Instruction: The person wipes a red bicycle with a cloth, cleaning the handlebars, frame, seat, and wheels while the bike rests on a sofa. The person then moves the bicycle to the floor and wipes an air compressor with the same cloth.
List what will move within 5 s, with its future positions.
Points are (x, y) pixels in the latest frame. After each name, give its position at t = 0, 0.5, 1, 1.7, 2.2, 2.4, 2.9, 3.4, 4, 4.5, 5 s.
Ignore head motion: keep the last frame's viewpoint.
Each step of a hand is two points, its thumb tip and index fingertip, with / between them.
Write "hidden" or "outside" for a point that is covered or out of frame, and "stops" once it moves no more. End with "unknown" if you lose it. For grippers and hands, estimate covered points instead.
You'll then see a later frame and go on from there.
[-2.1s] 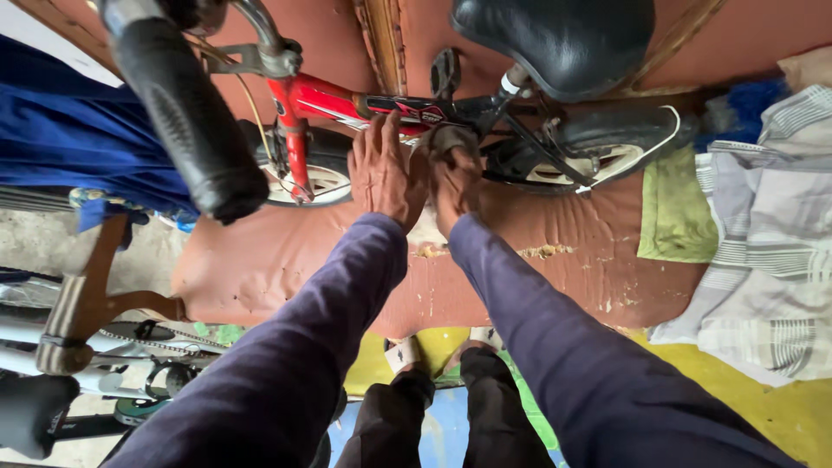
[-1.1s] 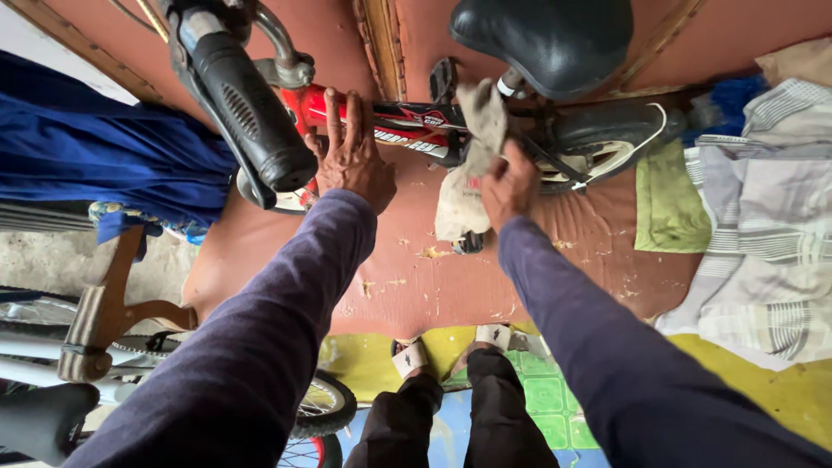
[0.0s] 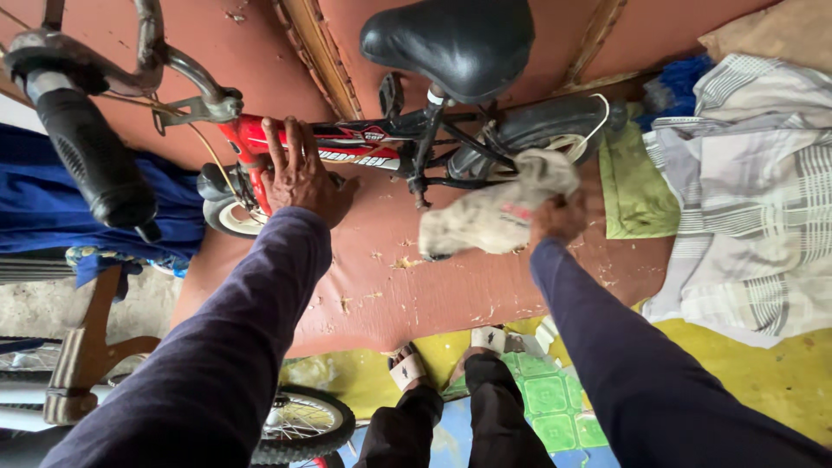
grey cloth with red lettering: (497, 211) (536, 198) (548, 173) (543, 170) (545, 149) (519, 133) (573, 156) (563, 157) (532, 169) (454, 207) (450, 204)
right hand: (561, 191)/(570, 187) (556, 174)/(557, 167) (613, 102)/(624, 104) (542, 127)/(542, 107) (561, 134)/(559, 116) (520, 151)/(516, 131) (586, 119)/(589, 118) (560, 129)/(554, 115) (537, 163)/(539, 156) (466, 177)/(467, 154) (463, 188)/(461, 176)

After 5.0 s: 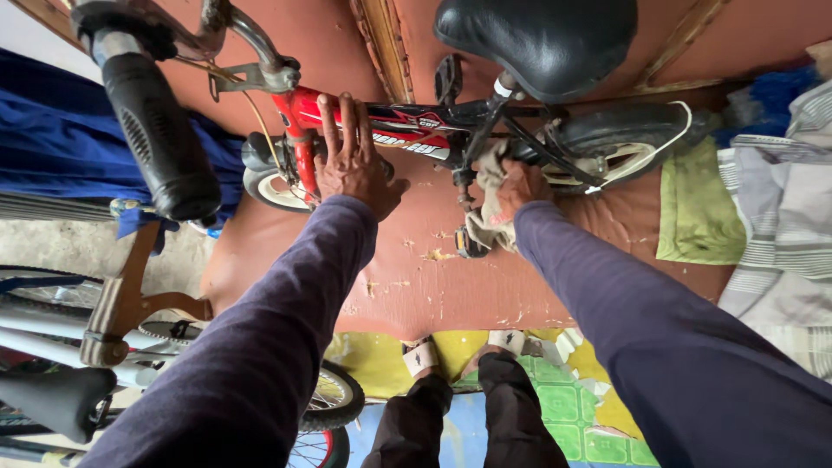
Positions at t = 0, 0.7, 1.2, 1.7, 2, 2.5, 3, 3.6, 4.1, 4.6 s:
grey cloth with red lettering: (489, 198) (487, 200) (584, 211) (595, 201) (586, 210) (503, 212) (493, 205) (527, 223) (644, 207) (649, 193)
right hand: (505, 183)/(504, 170) (504, 167)/(505, 179) (652, 152)/(671, 147) (648, 136)/(651, 133) (633, 170)/(630, 178) (513, 176)/(525, 162) (496, 176)/(496, 165) (565, 188)/(566, 195) (659, 150)/(690, 90) (652, 145)/(674, 98)

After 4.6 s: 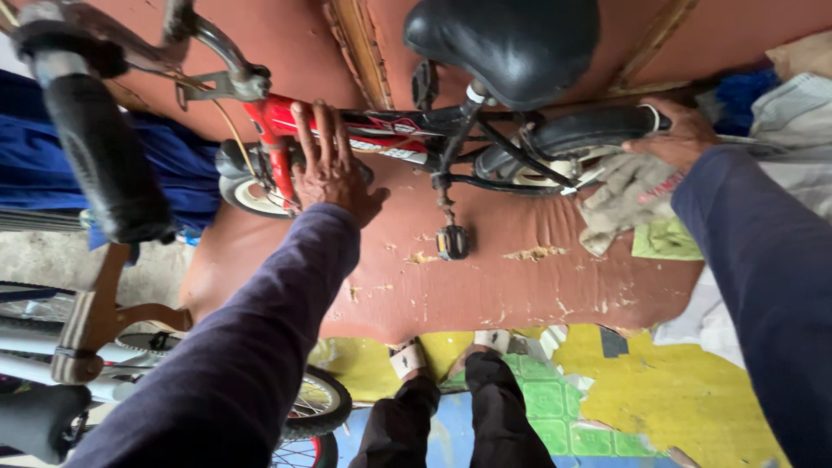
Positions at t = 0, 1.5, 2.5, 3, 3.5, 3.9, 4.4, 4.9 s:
small red and black bicycle: (398, 131) (379, 134) (385, 134) stops
left hand: (389, 194)/(331, 106) (378, 186)/(307, 112) (379, 188)/(314, 112) stops
right hand: (627, 149)/(647, 102) (632, 142)/(656, 103) (632, 153)/(638, 112) (636, 144)/(645, 108) (632, 149)/(634, 112) (625, 149)/(643, 110) (635, 147)/(653, 107) (656, 132)/(673, 113)

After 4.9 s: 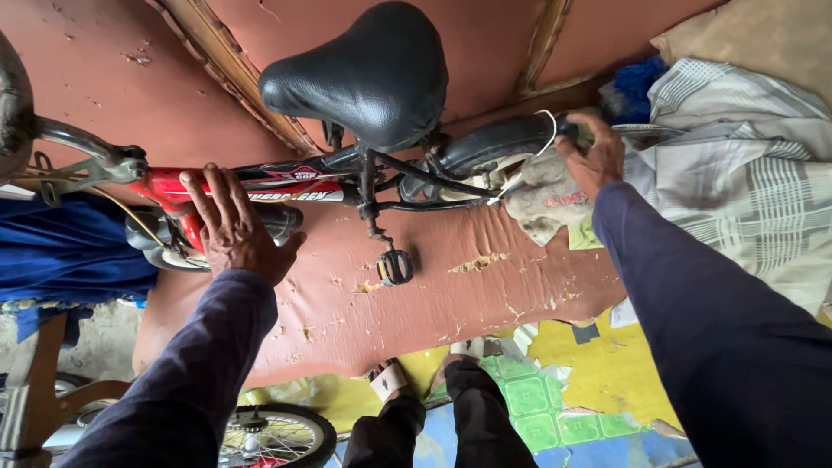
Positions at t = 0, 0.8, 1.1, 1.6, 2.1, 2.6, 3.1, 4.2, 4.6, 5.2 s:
small red and black bicycle: (302, 178) (300, 181) (299, 179) (300, 180) (299, 182) (299, 183) (299, 184) (290, 229) (259, 217) (279, 216)
grey cloth with red lettering: (549, 198) (541, 174) (475, 130) (494, 245) (384, 198) (392, 197) (377, 200) (144, 218) (353, 147) (377, 168)
left hand: (304, 235)/(221, 171) (306, 236)/(221, 173) (306, 236)/(220, 171) (304, 240)/(223, 168) (303, 244)/(227, 171) (306, 245)/(233, 173) (309, 246)/(233, 172) (192, 247)/(198, 245) (223, 232)/(235, 231) (205, 222)/(221, 218)
right hand: (559, 140)/(570, 121) (561, 133)/(570, 110) (467, 172)/(456, 129) (525, 206)/(521, 200) (394, 175)/(396, 150) (405, 176)/(407, 153) (385, 181)/(387, 159) (83, 168)/(69, 149) (314, 34)/(325, 8) (319, 140)/(329, 75)

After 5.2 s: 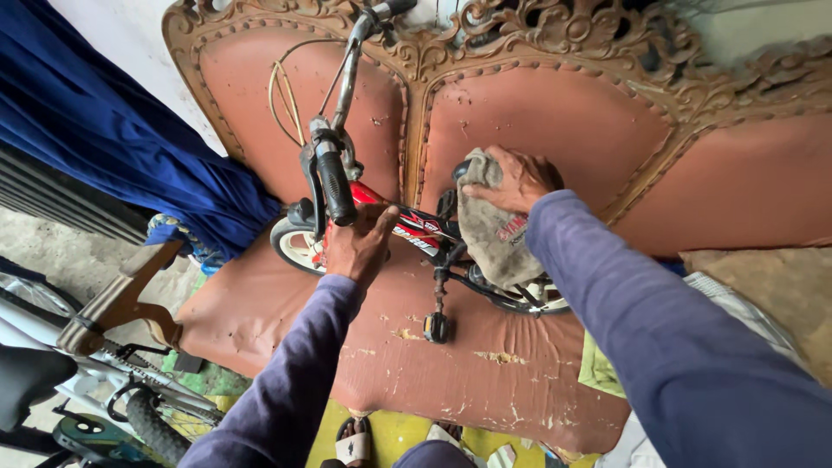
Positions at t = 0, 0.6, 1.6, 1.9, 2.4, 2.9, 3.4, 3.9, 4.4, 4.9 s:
small red and black bicycle: (421, 229) (412, 241) (388, 271) (389, 275) (384, 287) (386, 283) (373, 288) (349, 284) (373, 276) (285, 300)
grey cloth with red lettering: (494, 227) (483, 255) (448, 312) (438, 319) (423, 327) (476, 362) (552, 189) (420, 233) (335, 336) (381, 329)
left hand: (393, 211)/(390, 213) (384, 220)/(364, 213) (318, 209)/(257, 169) (310, 201)/(238, 160) (311, 174)/(251, 127) (301, 191)/(266, 193) (315, 209)/(262, 224) (313, 231)/(269, 239) (277, 244)/(248, 248) (258, 258)/(233, 258)
right hand: (469, 193)/(490, 156) (452, 228)/(464, 186) (429, 293)/(434, 244) (428, 316)/(429, 261) (422, 338)/(424, 287) (545, 301)/(546, 323) (600, 119)/(579, 125) (420, 191)/(418, 192) (317, 324)/(320, 312) (352, 311)/(356, 310)

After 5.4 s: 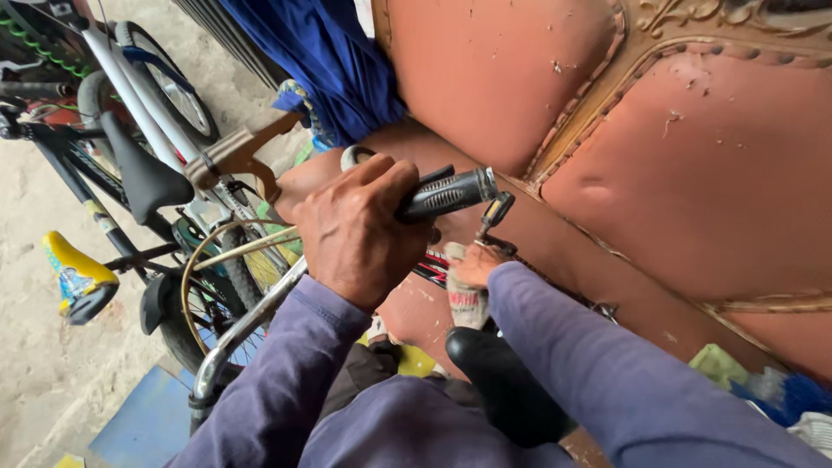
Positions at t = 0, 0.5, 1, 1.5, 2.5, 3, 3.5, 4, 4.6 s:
small red and black bicycle: (434, 270) (422, 263) (408, 273) (426, 267) (447, 273) (448, 273) (436, 272) (460, 283) (458, 279)
grey cloth with red lettering: (465, 294) (464, 307) (418, 282) (462, 293) (506, 263) (497, 266) (392, 183) (404, 197) (404, 190)
left hand: (424, 218)/(402, 202) (435, 267)/(400, 238) (385, 277)/(383, 244) (376, 252)/(377, 235) (383, 254)/(387, 240) (392, 246)/(396, 231) stops
right hand: (453, 262)/(467, 260) (449, 266)/(458, 261) (402, 251)/(398, 230) (443, 257)/(464, 259) (522, 225)/(538, 225) (494, 240)/(502, 239) (384, 216)/(379, 201) (405, 203)/(404, 190) (405, 202)/(403, 186)

